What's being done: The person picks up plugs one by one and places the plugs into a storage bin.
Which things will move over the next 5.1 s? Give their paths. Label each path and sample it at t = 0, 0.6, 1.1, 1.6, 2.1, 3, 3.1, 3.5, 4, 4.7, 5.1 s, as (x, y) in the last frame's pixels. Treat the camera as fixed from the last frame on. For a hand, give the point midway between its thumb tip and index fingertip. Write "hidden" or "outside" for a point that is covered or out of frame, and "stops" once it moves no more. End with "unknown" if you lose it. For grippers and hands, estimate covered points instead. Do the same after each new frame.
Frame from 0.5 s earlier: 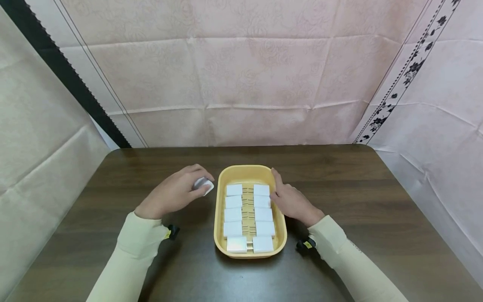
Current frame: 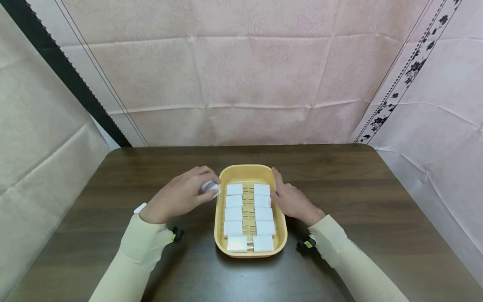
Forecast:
white plug: (211, 189) (218, 195) (225, 204) (229, 210) (229, 217) (229, 222) stops
left hand: (217, 189) (223, 198) (231, 210) (233, 216) (235, 222) (235, 229) (235, 229) (234, 228) (229, 214) (191, 195) (169, 203)

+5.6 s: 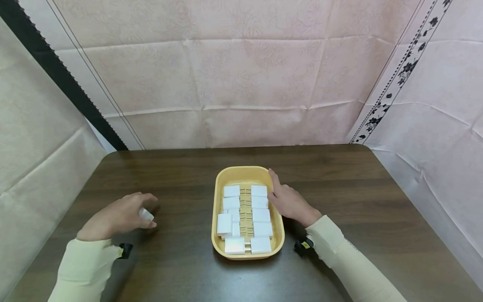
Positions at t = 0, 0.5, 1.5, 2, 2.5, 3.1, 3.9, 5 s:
white plug: (146, 215) (144, 216) (149, 215) (151, 215) (155, 211) (162, 209) (178, 212) (198, 224)
left hand: (154, 215) (146, 217) (152, 219) (154, 220) (158, 216) (167, 212) (183, 215) (206, 227)

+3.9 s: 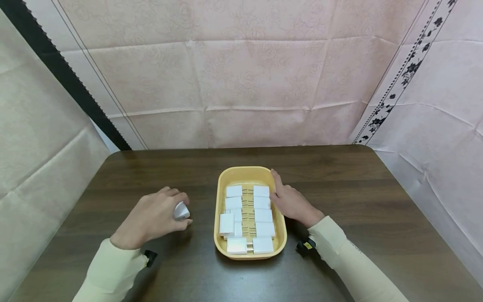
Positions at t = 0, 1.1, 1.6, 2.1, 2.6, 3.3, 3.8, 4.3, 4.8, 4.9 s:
white plug: (181, 211) (201, 224) (207, 225) (218, 223) (234, 223) (249, 225) (259, 232) (262, 236) stops
left hand: (186, 214) (209, 227) (215, 226) (225, 226) (240, 227) (255, 227) (263, 234) (266, 240) stops

